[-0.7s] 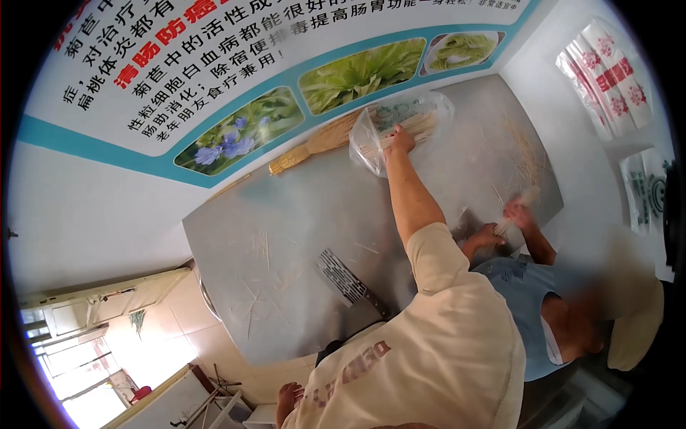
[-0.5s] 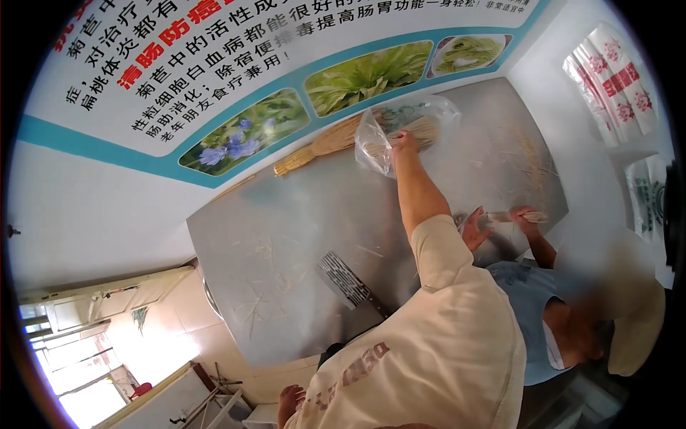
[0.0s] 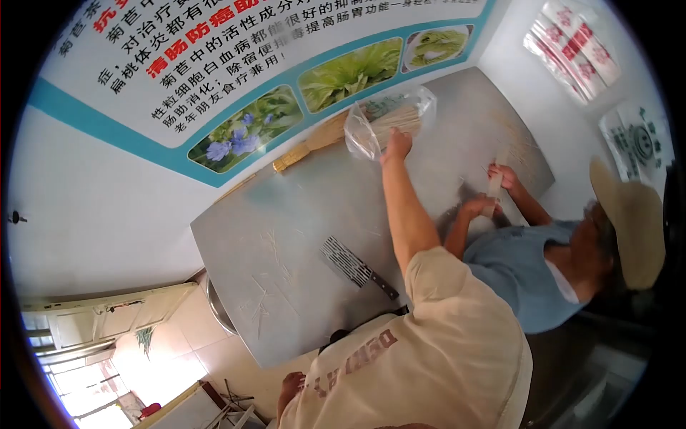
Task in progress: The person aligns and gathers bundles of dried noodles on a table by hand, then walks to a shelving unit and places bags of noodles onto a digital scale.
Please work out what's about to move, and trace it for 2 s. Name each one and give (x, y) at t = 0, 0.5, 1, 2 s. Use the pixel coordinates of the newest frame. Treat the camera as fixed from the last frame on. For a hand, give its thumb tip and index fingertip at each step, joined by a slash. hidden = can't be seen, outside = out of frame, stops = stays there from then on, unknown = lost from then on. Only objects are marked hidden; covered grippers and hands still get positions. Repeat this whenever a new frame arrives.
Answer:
left hand: (298, 373)/(301, 371) (294, 368)/(298, 369) (305, 360)/(307, 360) (452, 341)/(456, 337)
right hand: (391, 129)/(397, 124) (392, 356)/(395, 352) (424, 406)/(422, 405) (494, 393)/(489, 392)

